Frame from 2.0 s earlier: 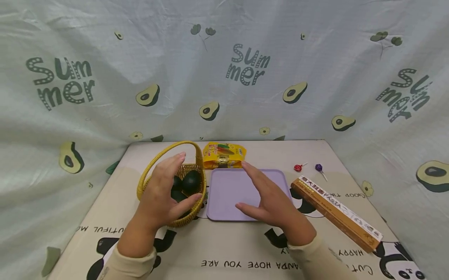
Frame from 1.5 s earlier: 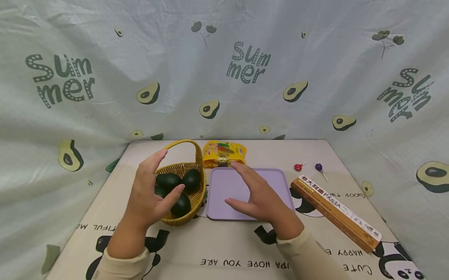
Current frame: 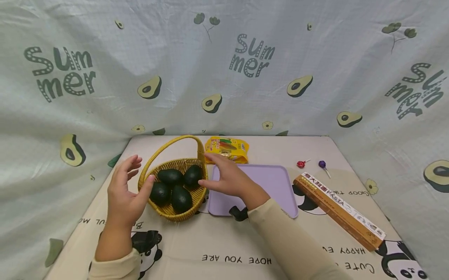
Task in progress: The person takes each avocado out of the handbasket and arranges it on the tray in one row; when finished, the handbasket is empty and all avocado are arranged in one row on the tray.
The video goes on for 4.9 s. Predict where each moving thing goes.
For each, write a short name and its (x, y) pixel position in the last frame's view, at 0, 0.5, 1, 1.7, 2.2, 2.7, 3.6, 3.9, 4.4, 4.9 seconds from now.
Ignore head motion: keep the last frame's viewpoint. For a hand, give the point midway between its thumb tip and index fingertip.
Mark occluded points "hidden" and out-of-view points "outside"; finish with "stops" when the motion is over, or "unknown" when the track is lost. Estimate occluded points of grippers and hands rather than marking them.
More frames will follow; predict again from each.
left hand: (143, 167) (143, 170) (143, 174) (145, 179) (143, 186) stops
right hand: (199, 168) (193, 167) (190, 166) (189, 164) (186, 167) (184, 168) (182, 174) (182, 176) (180, 179) (179, 173)

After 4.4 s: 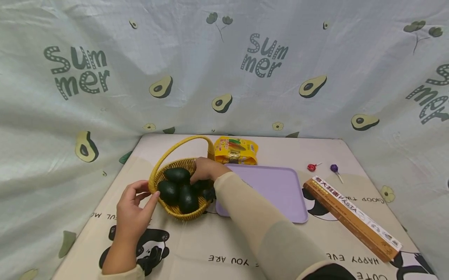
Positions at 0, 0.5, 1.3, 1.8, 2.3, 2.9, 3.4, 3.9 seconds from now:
dark green avocado: (201, 180) (199, 176) (197, 171) (201, 169) (206, 171) (216, 169) (226, 169) (229, 177)
right hand: (189, 178) (188, 172) (186, 172) (191, 169) (195, 172) (206, 168) (217, 168) (220, 174)

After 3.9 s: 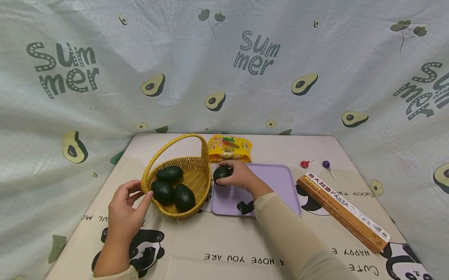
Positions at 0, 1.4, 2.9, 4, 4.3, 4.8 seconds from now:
dark green avocado: (223, 175) (221, 182) (218, 187) stops
right hand: (214, 173) (213, 179) (205, 169) (190, 172) (186, 175) (183, 178)

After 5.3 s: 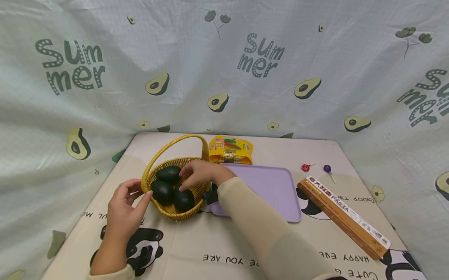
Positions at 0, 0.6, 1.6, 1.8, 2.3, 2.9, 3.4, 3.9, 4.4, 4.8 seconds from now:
dark green avocado: (183, 199) (184, 200) (184, 198) (184, 195) (184, 184) (186, 180) (193, 177) (204, 170) (214, 168) (223, 167)
right hand: (177, 184) (171, 189) (172, 194) (172, 192) (172, 183) (173, 173) (180, 175) (193, 167) (206, 165) (216, 163)

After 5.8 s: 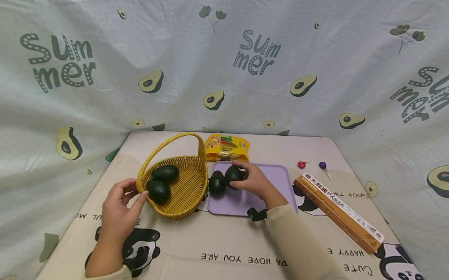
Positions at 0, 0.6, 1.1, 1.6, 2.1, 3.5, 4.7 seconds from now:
dark green avocado: (234, 177) (236, 183) stops
right hand: (227, 173) (229, 178) (229, 182) (229, 181) (229, 173) (201, 169) (181, 164)

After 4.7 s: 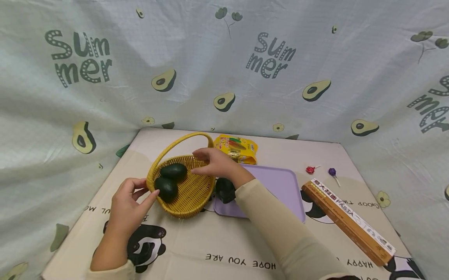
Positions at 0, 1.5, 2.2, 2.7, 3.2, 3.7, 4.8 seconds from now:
dark green avocado: (173, 172) (173, 172) (172, 174) (175, 173) (181, 171) (188, 168) (204, 166)
right hand: (189, 163) (174, 166) (172, 171) (173, 173) (176, 171) (177, 167) (193, 167)

